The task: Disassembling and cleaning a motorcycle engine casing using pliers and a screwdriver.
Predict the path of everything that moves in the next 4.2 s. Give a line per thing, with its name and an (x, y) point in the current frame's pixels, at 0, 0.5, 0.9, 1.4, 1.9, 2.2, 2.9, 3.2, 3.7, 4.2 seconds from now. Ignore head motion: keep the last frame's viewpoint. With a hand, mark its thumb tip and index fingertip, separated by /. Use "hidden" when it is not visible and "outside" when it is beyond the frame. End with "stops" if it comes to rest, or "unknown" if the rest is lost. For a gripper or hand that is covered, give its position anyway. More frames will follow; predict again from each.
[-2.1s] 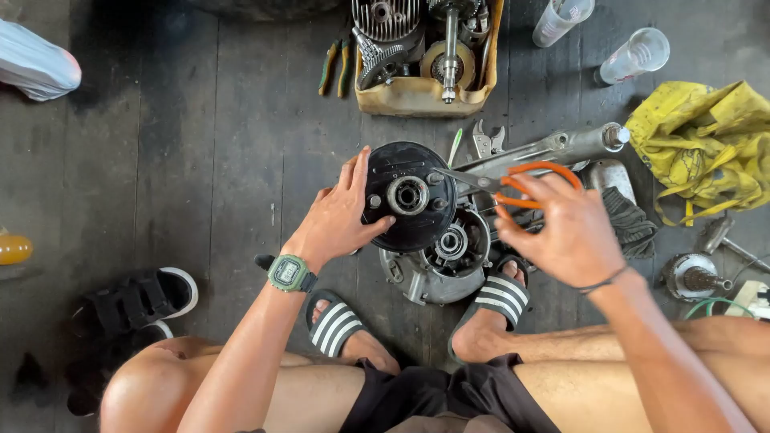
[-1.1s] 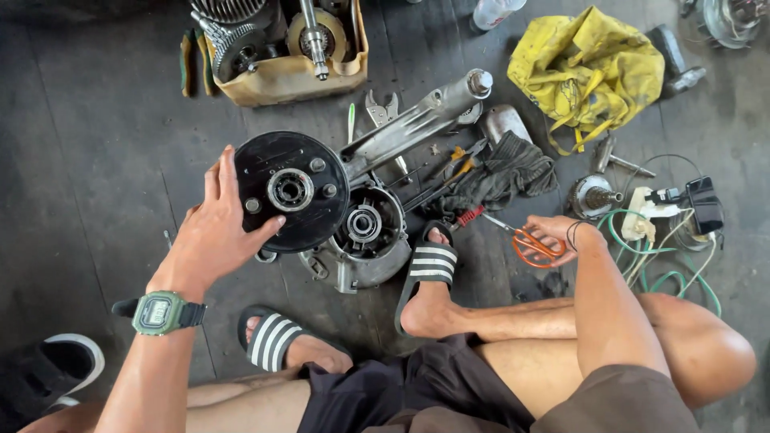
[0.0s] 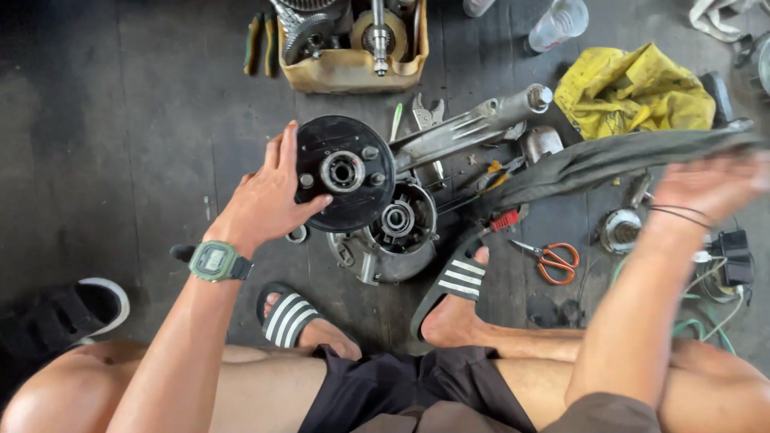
grey striped rag: (608, 159) (534, 165) (469, 171) (378, 179) (377, 152) (371, 150) (365, 149) (361, 156) (389, 175) (361, 149)

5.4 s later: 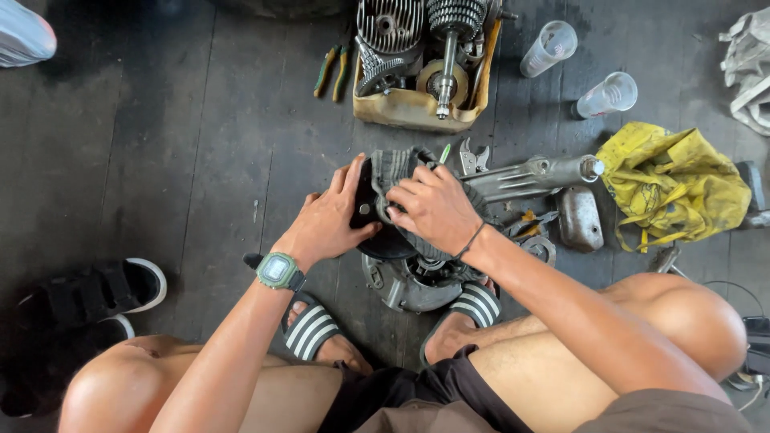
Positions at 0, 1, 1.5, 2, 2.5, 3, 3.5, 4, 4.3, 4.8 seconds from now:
grey striped rag: (407, 186) (406, 186) (406, 188) (418, 195) (455, 190) (426, 184) (440, 210) (411, 200) (411, 199) (404, 203)
right hand: (387, 208)/(397, 198) (409, 215)/(396, 200) (396, 212)/(396, 209) (415, 185)/(417, 176) (466, 151)/(464, 146) (417, 214)/(399, 194) (445, 201)/(454, 214) (409, 215)/(392, 177) (412, 225)/(392, 183) (413, 224)/(395, 180)

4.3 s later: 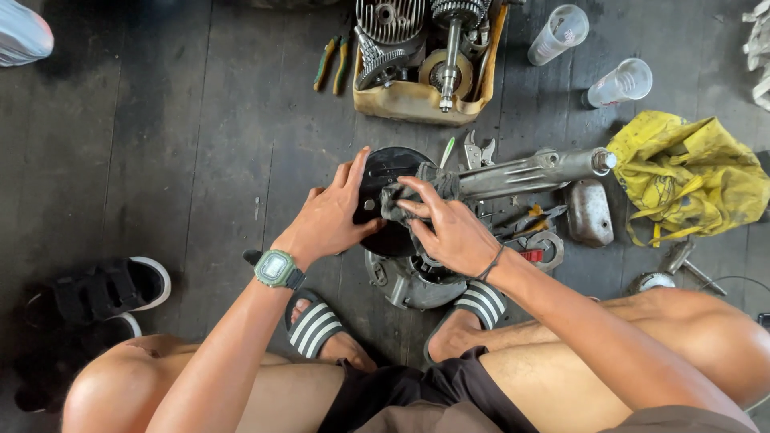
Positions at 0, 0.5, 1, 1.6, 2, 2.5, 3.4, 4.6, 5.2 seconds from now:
grey striped rag: (416, 198) (409, 201) (412, 218) (441, 206) (461, 194) (429, 181) (422, 177) (442, 222) (468, 206)
left hand: (378, 224)/(363, 151) (378, 223)/(363, 151) (378, 221)/(364, 150) (379, 223)/(362, 151) (379, 226)/(365, 150) (379, 226)/(365, 151) (380, 225)/(365, 150) (380, 223)/(365, 150) (312, 240)/(306, 214)
right hand: (418, 226)/(396, 182) (419, 225)/(400, 179) (418, 235)/(411, 187) (465, 204)/(445, 181) (475, 158)/(471, 147) (415, 204)/(422, 190) (413, 197)/(410, 187) (414, 203)/(430, 190) (495, 189)/(498, 176)

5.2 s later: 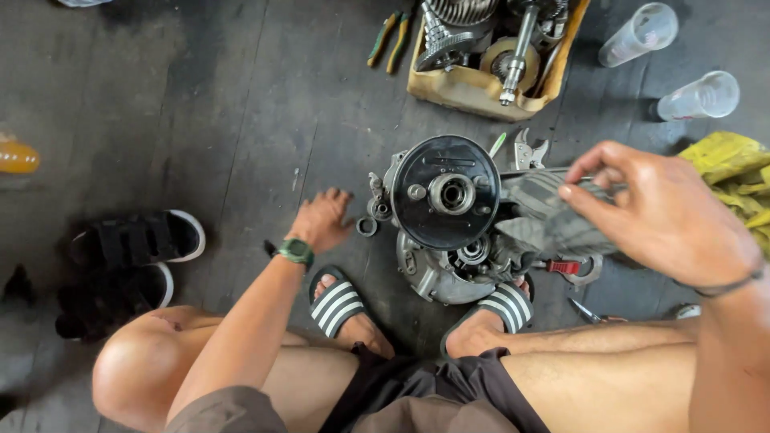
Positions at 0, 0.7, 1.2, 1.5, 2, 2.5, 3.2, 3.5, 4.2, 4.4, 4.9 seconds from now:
grey striped rag: (547, 216) (537, 213) (610, 248) (622, 319) stops
ring-shaped oil seal: (367, 226) (358, 227) (481, 276) (580, 307) (629, 320) (620, 278) (587, 275) (585, 285) (600, 269) (593, 248) (600, 280)
left hand: (351, 220)/(348, 193) (366, 240)/(361, 231) (457, 285)/(474, 251) (529, 289)/(561, 262) (564, 294)/(613, 264) (541, 268)/(546, 255) (542, 238)/(548, 226) (538, 243)/(552, 233) (542, 244)/(543, 242) (543, 238)/(542, 232) (549, 238)/(563, 234)
right hand: (571, 200)/(576, 186) (577, 220)/(571, 212) (663, 202)/(633, 192) (616, 327)/(635, 245) (560, 326)/(613, 261) (558, 284)/(631, 239) (561, 299)/(584, 282) (552, 297)/(576, 284) (595, 261)/(602, 246) (590, 258)/(603, 245) (589, 272)/(601, 258)

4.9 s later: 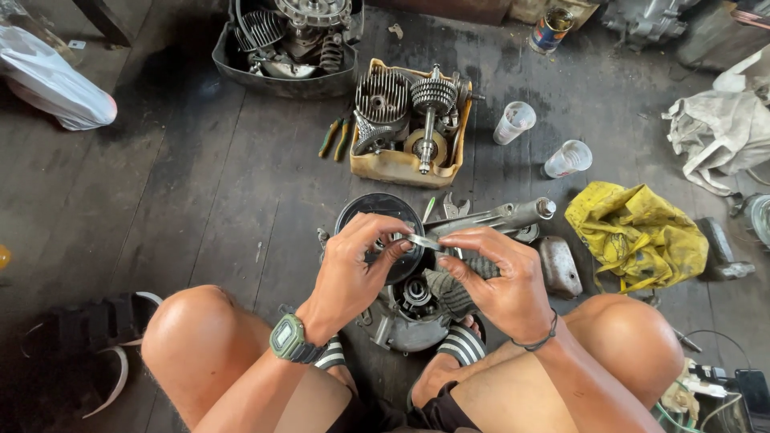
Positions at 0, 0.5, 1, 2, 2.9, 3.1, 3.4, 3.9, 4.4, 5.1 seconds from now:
grey striped rag: (455, 286) (455, 286) (455, 286) (455, 286) (459, 229) (431, 224) (385, 230) (384, 229) (388, 235) (394, 234)
ring-shaped oil seal: (425, 243) (434, 251) (429, 257) (445, 255) hidden hidden hidden hidden hidden hidden
left hand: (406, 237)/(411, 231) (418, 259)/(420, 256) (413, 264)/(410, 261) (387, 238)/(378, 238) (352, 265)/(327, 227) (358, 276)/(330, 219) (365, 286)/(340, 211) stops
right hand: (440, 257)/(441, 243) (451, 252)/(443, 247) (442, 258)/(433, 257) (463, 249)/(462, 246) (482, 176)/(475, 157) (469, 177)/(466, 168) (390, 253)/(376, 226) (390, 259)/(383, 243) (385, 257)/(381, 233) (394, 274)/(381, 241)

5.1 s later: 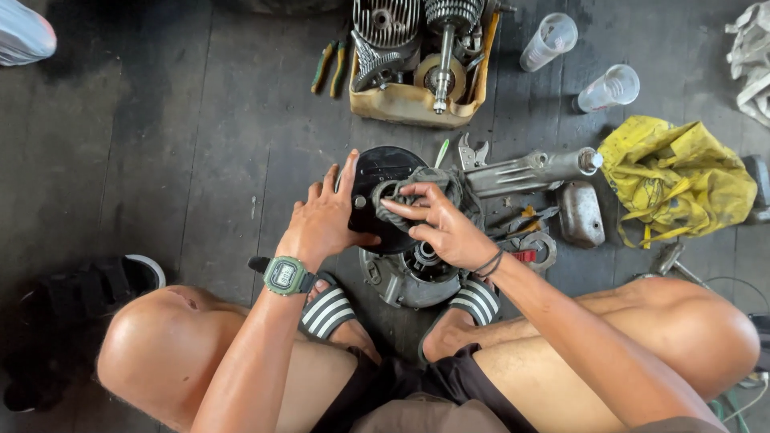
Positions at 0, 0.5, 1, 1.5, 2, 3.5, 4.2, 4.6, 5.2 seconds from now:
grey striped rag: (421, 196) (426, 194) (431, 197) (441, 198) (435, 195) (434, 192) (429, 190) stops
right hand: (415, 231)/(400, 194) (399, 227)/(393, 195) (421, 239)/(388, 199) (420, 228)/(394, 183) (427, 229)/(407, 190) (399, 228)/(398, 200) (395, 227)/(399, 205) (400, 214)/(397, 205) (409, 210)/(399, 207)

